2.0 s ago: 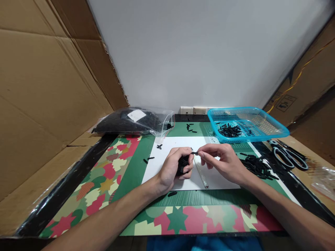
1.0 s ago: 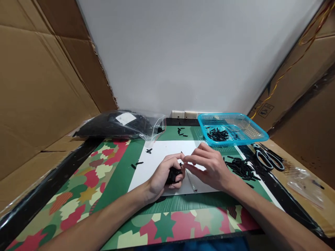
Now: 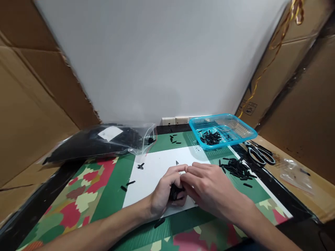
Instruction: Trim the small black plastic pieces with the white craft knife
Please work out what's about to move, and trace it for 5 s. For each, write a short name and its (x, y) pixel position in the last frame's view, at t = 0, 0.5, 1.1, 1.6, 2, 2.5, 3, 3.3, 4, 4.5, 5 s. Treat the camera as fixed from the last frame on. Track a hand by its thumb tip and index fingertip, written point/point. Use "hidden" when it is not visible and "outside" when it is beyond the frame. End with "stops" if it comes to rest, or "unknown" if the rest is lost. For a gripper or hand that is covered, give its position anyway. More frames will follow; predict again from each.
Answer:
handful of black plastic pieces: (175, 192) (180, 186) (187, 191) (184, 193) (185, 193) (183, 193) (183, 191) (182, 190) stops
small black plastic piece: (190, 180) (195, 181) (199, 177) stops
left hand: (182, 187)/(188, 178) (193, 169)/(191, 184) (200, 171)/(194, 186) (197, 170)/(192, 185) (198, 172)/(192, 187) (198, 171)/(193, 183) (198, 172)/(194, 181) (197, 171)/(193, 179) stops
right hand: (186, 180)/(186, 188) (203, 183)/(197, 185) (201, 180)/(195, 178) (203, 179)/(198, 180) stops

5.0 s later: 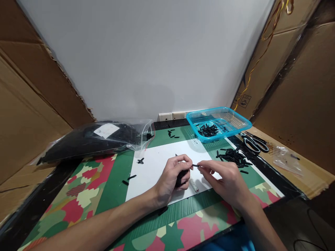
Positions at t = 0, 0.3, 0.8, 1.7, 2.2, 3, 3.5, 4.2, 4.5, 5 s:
blue plastic basket: (218, 123) (218, 123) (218, 123) (219, 124) (217, 131) (206, 130) (214, 135) stops
small black plastic piece: hidden hidden hidden hidden hidden hidden (185, 165) (194, 169) (194, 166) (198, 164)
left hand: (194, 161)/(190, 168) (193, 161)/(190, 169) (191, 160)/(191, 169) (191, 162)/(191, 170) (187, 167)/(190, 170) (190, 170)/(191, 169) (198, 167)/(193, 167) (196, 161)/(194, 162) (196, 161)/(192, 162) (195, 159)/(194, 169)
right hand: (202, 168)/(198, 170) (202, 168)/(197, 169) (201, 168)/(197, 170) (211, 142)/(210, 139) (216, 152)/(214, 147) (213, 151)/(212, 139) (210, 149)/(211, 137) (203, 168)/(198, 165) (198, 169)/(191, 169) (201, 167)/(198, 166)

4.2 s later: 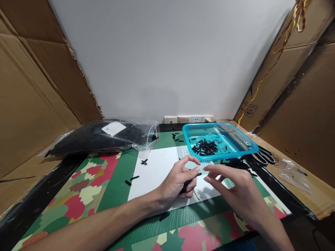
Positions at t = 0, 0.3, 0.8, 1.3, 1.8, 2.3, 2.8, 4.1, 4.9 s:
small black plastic piece: (199, 174) (199, 172) (203, 170) (202, 170) (201, 170) (201, 169) (201, 169) (155, 184) (155, 184)
left hand: (202, 166)/(199, 167) (202, 166)/(198, 167) (201, 164)/(199, 174) (200, 163)/(199, 177) (199, 163)/(199, 176) (200, 163)/(199, 177) (200, 163)/(199, 177) (202, 164)/(201, 180) (207, 174)/(202, 180)
right hand: (209, 174)/(204, 171) (203, 175)/(196, 174) (207, 173)/(203, 172) (207, 173)/(204, 171) (206, 172)/(203, 171) (207, 172)/(204, 171) (207, 172)/(204, 171) (193, 189)/(187, 188) (206, 169)/(207, 173)

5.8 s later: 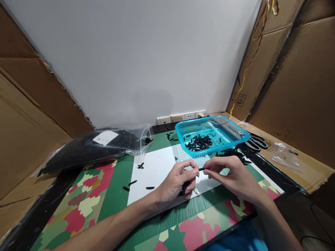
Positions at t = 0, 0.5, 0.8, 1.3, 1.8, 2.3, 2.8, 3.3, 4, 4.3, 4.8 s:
left hand: (200, 169)/(197, 174) (200, 166)/(198, 173) (199, 166)/(198, 171) (199, 163)/(197, 171) (200, 163)/(198, 174) (199, 163)/(196, 172) (199, 164)/(198, 170) (198, 164)/(198, 170) (198, 163)/(197, 168) (198, 164)/(197, 167) (198, 163)/(198, 175)

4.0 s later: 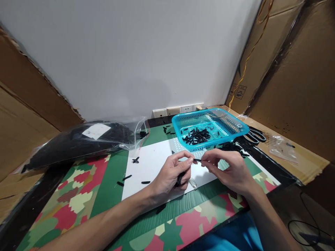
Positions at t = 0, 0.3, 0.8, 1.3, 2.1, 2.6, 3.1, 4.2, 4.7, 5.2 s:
handful of black plastic pieces: (180, 178) (180, 179) (180, 179) (180, 179) (180, 179) (180, 177) (180, 170) (181, 173) (183, 176) (180, 173)
small black plastic piece: (197, 160) (197, 161) (197, 161) (197, 160) (197, 160) (197, 160) (198, 164) (201, 176) (204, 179) (200, 176)
left hand: (195, 157)/(193, 162) (195, 158)/(194, 162) (195, 158)/(195, 169) (195, 158)/(195, 167) (195, 158)/(194, 168) (198, 162)/(195, 161) (201, 167)/(198, 167) (204, 181)/(201, 180) (207, 186)/(204, 184) (202, 176)/(200, 179)
right hand: (205, 161)/(203, 165) (204, 162)/(203, 166) (203, 160)/(200, 165) (203, 161)/(199, 163) (202, 162)/(198, 165) (202, 164)/(200, 168) (203, 171)/(203, 176) (203, 175)/(211, 188) (210, 184)/(215, 191) (204, 174)/(205, 178)

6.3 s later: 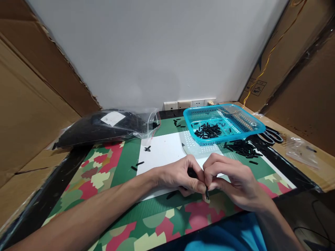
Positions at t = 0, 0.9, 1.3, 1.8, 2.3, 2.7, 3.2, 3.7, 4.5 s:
handful of black plastic pieces: (192, 173) (193, 163) hidden hidden hidden hidden hidden hidden hidden
small black plastic piece: (207, 193) (210, 162) (209, 160) (208, 159) (209, 159) (208, 158) (208, 159) (207, 160) (206, 156)
left hand: (211, 192)/(206, 198) (211, 158)/(208, 170) (205, 165)/(209, 167) (205, 163)/(208, 165) (205, 163)/(207, 167) (204, 164)/(205, 168) (205, 164)/(205, 170) (206, 164)/(205, 170) (205, 161)/(204, 169)
right hand: (207, 183)/(208, 190) (215, 156)/(215, 163) (215, 158)/(218, 166) (216, 155)/(218, 163) (216, 156)/(215, 163) (216, 155)/(214, 162) (215, 155)/(213, 162) (214, 156)/(211, 162) (213, 156)/(209, 160)

